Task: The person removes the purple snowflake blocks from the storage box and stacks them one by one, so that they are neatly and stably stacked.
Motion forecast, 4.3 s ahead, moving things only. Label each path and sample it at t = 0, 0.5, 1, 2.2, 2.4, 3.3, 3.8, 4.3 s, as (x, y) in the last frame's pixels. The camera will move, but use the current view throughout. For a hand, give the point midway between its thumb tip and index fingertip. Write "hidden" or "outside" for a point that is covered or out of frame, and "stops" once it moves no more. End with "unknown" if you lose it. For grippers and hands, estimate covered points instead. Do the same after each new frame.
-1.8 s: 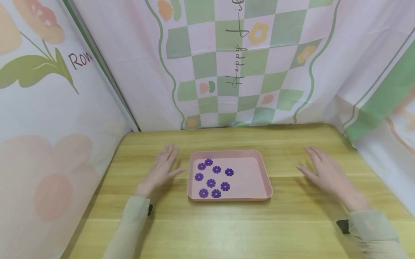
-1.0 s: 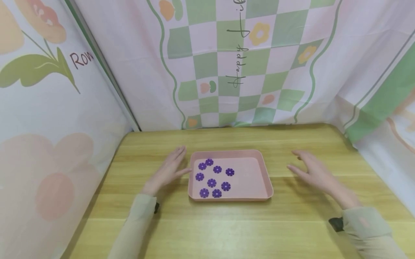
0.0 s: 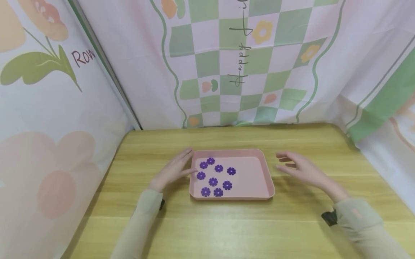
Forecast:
right hand: (285, 160) (277, 160) (269, 160) (253, 162) (250, 162) (243, 165) (242, 167) (240, 169)

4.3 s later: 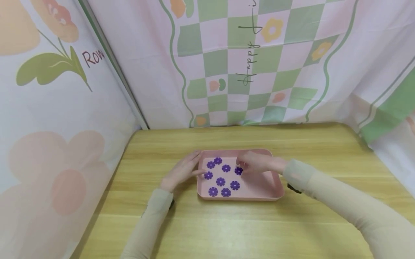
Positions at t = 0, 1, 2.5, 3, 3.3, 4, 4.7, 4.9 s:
purple snowflake block: (239, 171) (239, 171) (239, 171) (240, 171) (242, 170) (251, 164) (265, 160) (269, 159)
right hand: (248, 169) (247, 171) (247, 172) (248, 172) (249, 172) (259, 167) (273, 162) (278, 162)

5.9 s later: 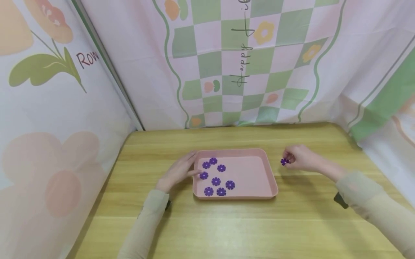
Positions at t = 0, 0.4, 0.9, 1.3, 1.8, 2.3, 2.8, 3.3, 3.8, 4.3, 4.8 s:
purple snowflake block: (285, 161) (289, 164) (292, 168) stops
right hand: (294, 164) (297, 167) (300, 170) (300, 172) (300, 171) (299, 171) (298, 166) (288, 163) (278, 163) (268, 165) (257, 171)

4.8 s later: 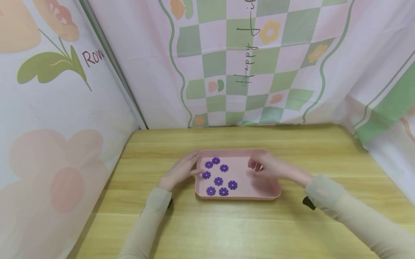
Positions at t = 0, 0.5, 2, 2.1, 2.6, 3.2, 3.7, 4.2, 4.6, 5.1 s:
right hand: (260, 171) (254, 176) (241, 186) (240, 186) (241, 185) (241, 185) (240, 186) (240, 187) (240, 188) (243, 184)

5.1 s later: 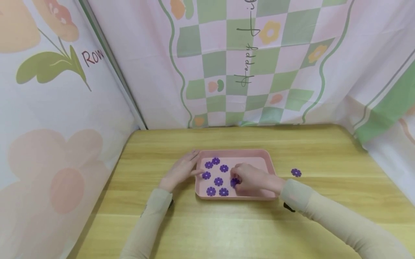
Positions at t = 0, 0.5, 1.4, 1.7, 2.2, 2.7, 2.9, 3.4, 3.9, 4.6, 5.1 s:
purple snowflake block: (235, 183) (244, 175) (264, 163) (270, 161) (281, 162) (290, 164) (292, 165) (296, 169) stops
right hand: (244, 185) (251, 178) (273, 166) (279, 164) (290, 164) (298, 166) (301, 168) (304, 171) stops

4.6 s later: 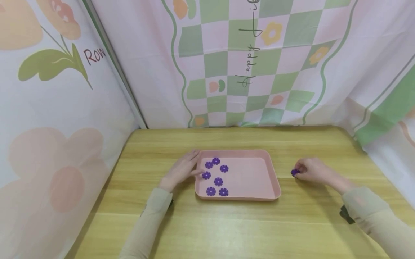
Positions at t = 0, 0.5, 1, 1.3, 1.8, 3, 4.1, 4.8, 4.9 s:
right hand: (303, 174) (304, 175) (301, 170) (298, 168) (290, 164) (265, 158) (249, 161) (241, 164) (239, 165)

